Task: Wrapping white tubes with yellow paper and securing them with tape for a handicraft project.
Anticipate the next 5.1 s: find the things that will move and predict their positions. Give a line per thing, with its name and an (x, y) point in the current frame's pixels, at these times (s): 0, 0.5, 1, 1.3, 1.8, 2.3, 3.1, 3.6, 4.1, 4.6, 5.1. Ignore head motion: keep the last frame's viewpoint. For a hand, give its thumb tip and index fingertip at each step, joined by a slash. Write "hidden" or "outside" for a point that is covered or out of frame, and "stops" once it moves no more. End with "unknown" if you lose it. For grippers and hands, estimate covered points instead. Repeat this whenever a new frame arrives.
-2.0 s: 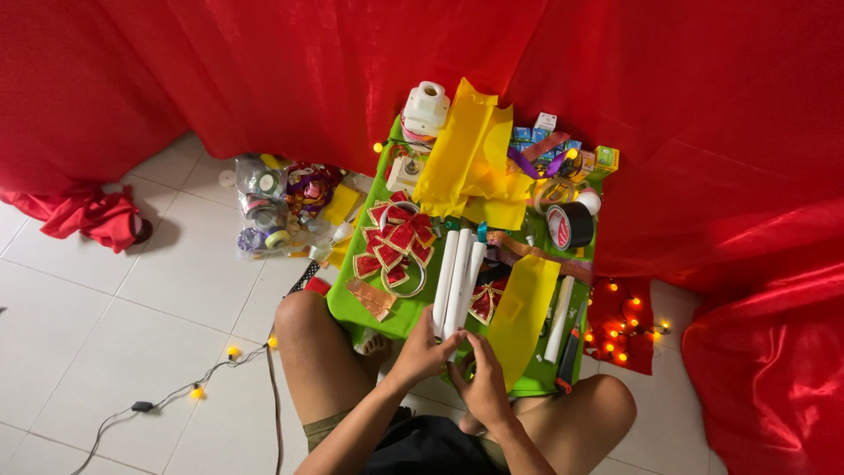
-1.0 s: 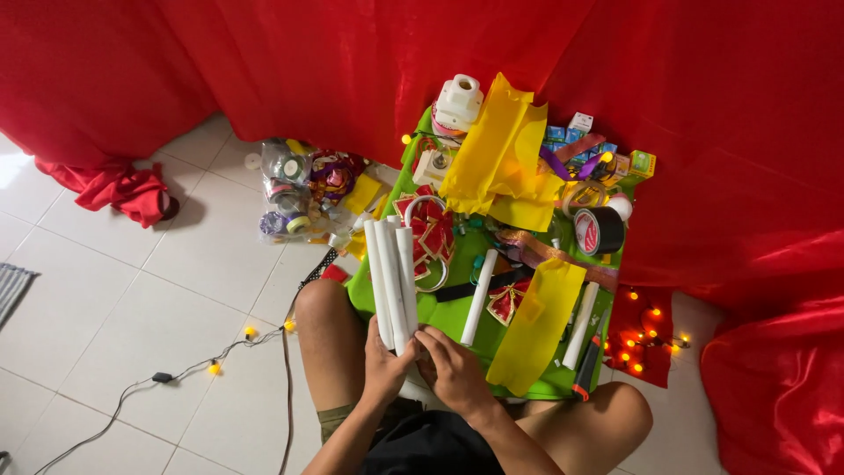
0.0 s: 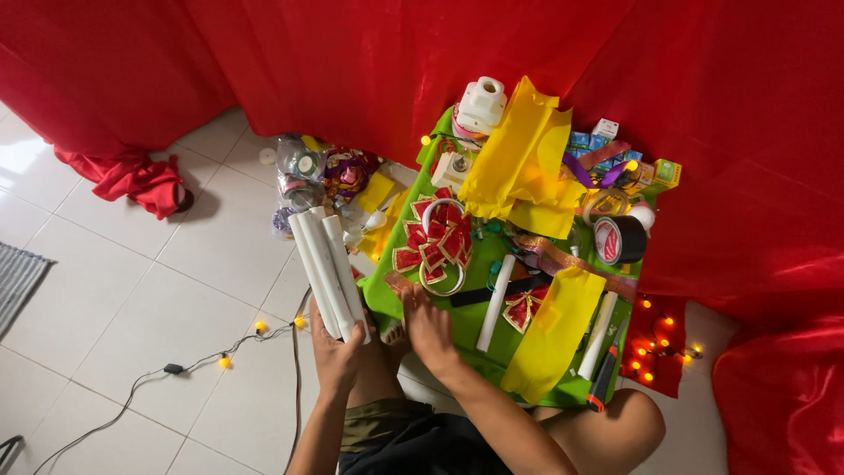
bunch of white tubes: (327, 273) (337, 264) (350, 265) (376, 267) (393, 264) (398, 268) (407, 269) stops
short copper ribbon piece: (401, 284) (400, 279) (494, 249) (550, 245) (571, 254) stops
left hand: (360, 328)/(329, 287) (368, 316)/(338, 279) (376, 318)/(356, 295) (392, 322)/(376, 295) (415, 313)/(389, 287) (424, 312)/(394, 287) (409, 317)/(392, 291) (410, 318)/(393, 288) (407, 319)/(398, 290) (404, 311)/(396, 286) (404, 288)/(386, 275)
right hand: (412, 304)/(409, 286) (417, 292)/(413, 287) (515, 263)/(510, 255) (556, 263)/(565, 235) (431, 328)/(424, 307) (424, 322)/(413, 291) (412, 314)/(420, 294) (412, 320)/(414, 299) (455, 351)/(453, 336) (478, 387)/(474, 377) (488, 389)/(483, 378)

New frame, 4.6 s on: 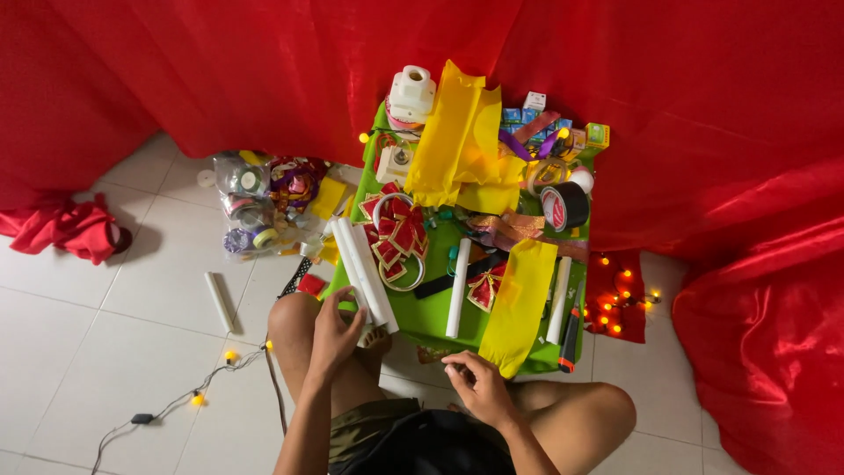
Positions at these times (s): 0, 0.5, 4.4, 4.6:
bunch of white tubes: (364, 276) (406, 263) stops
single white tube: (219, 302) (219, 302) (368, 231) (450, 268)
left hand: (365, 314)/(353, 290) (362, 291)/(341, 281) (362, 319)/(360, 298) (421, 341)/(421, 316)
right hand: (448, 374)/(443, 365) (458, 374)/(452, 364) (477, 431)/(474, 432) (475, 424)/(476, 416)

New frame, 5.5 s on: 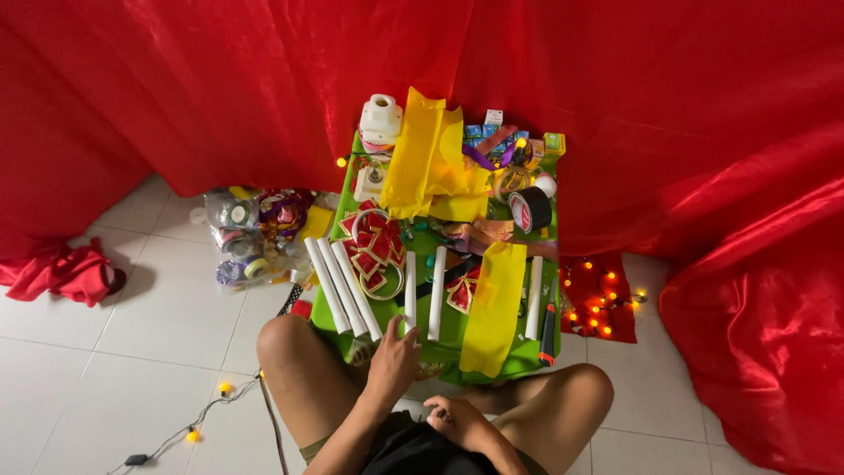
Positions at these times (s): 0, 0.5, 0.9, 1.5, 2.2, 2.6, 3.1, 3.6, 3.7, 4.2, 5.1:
single white tube: (437, 293) (437, 293) (437, 293) (437, 293) (437, 293) (449, 270) (428, 283) (422, 287) stops
yellow paper strip: (493, 309) (493, 309) (493, 309) (493, 309) (493, 309) (493, 309) (504, 306) (483, 297) (478, 292) (432, 308) (398, 307)
red bow with gold trim: (463, 290) (463, 290) (463, 290) (463, 290) (463, 290) (463, 290) (463, 290) (463, 290) (463, 290) (463, 290) (490, 282)
left hand: (415, 349)/(417, 330) (409, 339)/(401, 321) (360, 300)/(319, 279) (428, 298)/(430, 281) (434, 236)/(433, 235) (449, 304)/(449, 287) (431, 327)/(428, 306) (455, 352)/(454, 323) (457, 364)/(447, 317) (414, 355)/(415, 315) (404, 356)/(405, 316)
right hand: (433, 422)/(428, 410) (439, 395)/(435, 383) (441, 397)/(435, 386) (442, 383)/(435, 373) (456, 395)/(453, 389) (469, 386)/(468, 375) (483, 352)/(506, 325) (466, 350)/(472, 320) (456, 351)/(458, 317) (492, 323)/(499, 305) (506, 309)/(509, 288)

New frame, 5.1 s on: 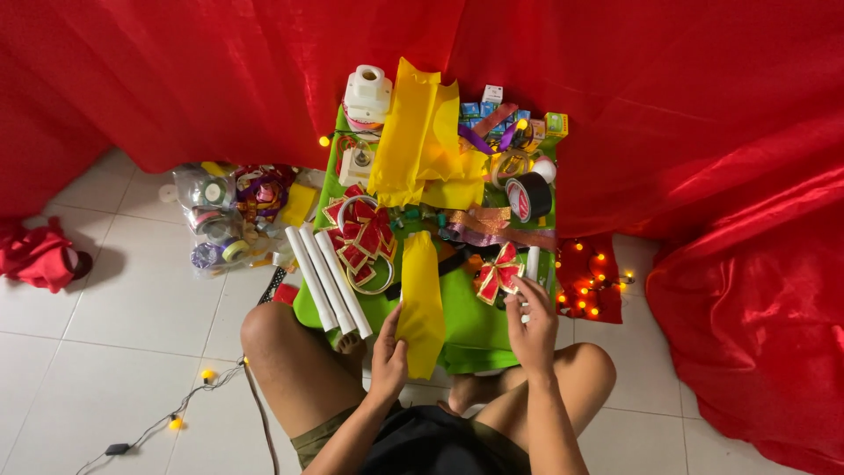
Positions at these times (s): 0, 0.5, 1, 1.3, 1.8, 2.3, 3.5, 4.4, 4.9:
yellow paper strip: (421, 303) (421, 300) (426, 301) (437, 298) (482, 352) (404, 341) (370, 346) (373, 350) (434, 332)
red bow with gold trim: (498, 273) (496, 235) (366, 211) stops
black tape strip: hidden hidden hidden (482, 248) (482, 248) (482, 248) (487, 251) (555, 244) (557, 247)
left hand: (404, 346)/(404, 305) (412, 347)/(416, 304) (418, 352)/(424, 310) (455, 369)/(472, 332) (453, 359)/(451, 340) (383, 328)/(397, 330) (349, 340)/(362, 336) (352, 342)/(365, 337) (422, 318)/(422, 303)
right hand: (508, 298)/(511, 278) (496, 274)/(507, 246) (438, 271)/(436, 260) (466, 322)/(464, 294) (496, 339)/(481, 332) (465, 323)/(448, 313) (513, 267)/(509, 246) (566, 246)/(577, 242) (564, 247)/(574, 247)

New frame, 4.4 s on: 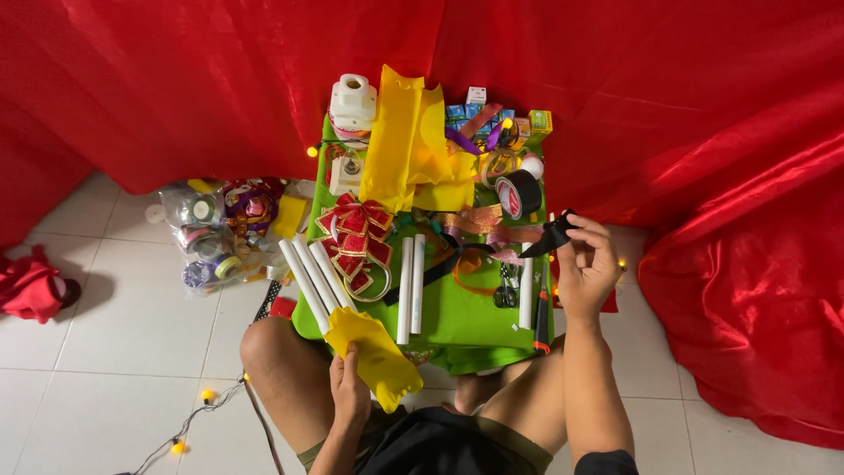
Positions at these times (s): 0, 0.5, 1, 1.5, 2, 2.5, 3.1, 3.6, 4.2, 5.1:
yellow paper strip: (373, 356) (433, 334) (460, 305) (457, 313) (457, 313) (457, 313) (457, 313) (448, 291) (451, 290) (477, 336)
black tape strip: (547, 239) (549, 242) (553, 245) (546, 258) (534, 278) (527, 265) (492, 220) stops
left hand: (351, 350)/(364, 344) (420, 321)/(419, 306) (455, 293)/(450, 256) (500, 279)/(501, 263) (526, 308)/(525, 280) (490, 290)/(494, 274) (480, 254)/(480, 238) (472, 333)/(465, 303) (476, 336)/(468, 292) (461, 350)/(458, 312)
right hand: (557, 240)/(569, 235) (556, 241)/(565, 241) (562, 242)/(569, 243) (564, 248)/(570, 250) (546, 276)/(551, 277) (590, 254)/(590, 255) (517, 276)/(520, 262) (478, 307)/(477, 284) (479, 290)/(473, 281) (491, 321)/(481, 308)

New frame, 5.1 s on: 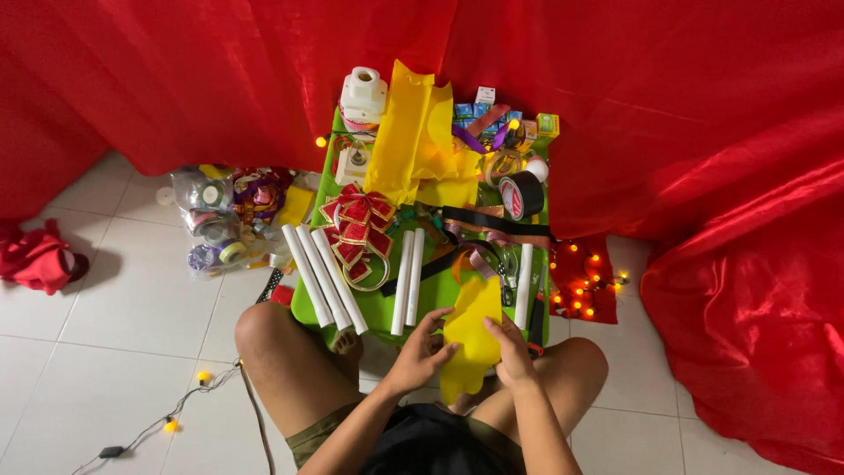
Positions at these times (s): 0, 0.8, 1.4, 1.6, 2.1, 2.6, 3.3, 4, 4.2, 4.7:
yellow paper strip: (472, 335) (485, 315) (491, 305) (495, 304) (465, 293) (445, 288) stops
left hand: (456, 349)/(455, 311) (446, 358)/(448, 333) (425, 341)/(427, 317) (408, 327)/(413, 313) (392, 333)/(391, 325) (396, 334)/(389, 327) (401, 336)/(388, 320) (397, 331)/(388, 318) (394, 329)/(389, 315) (392, 326)/(388, 310)
right hand: (488, 323)/(479, 310) (513, 295)/(512, 291) (518, 282)/(529, 304) (525, 285)/(537, 308) (485, 266)/(498, 252) (418, 309)/(415, 300) (410, 322)/(415, 304) (413, 319)/(414, 305) (408, 321)/(418, 303) (419, 312)/(428, 289)

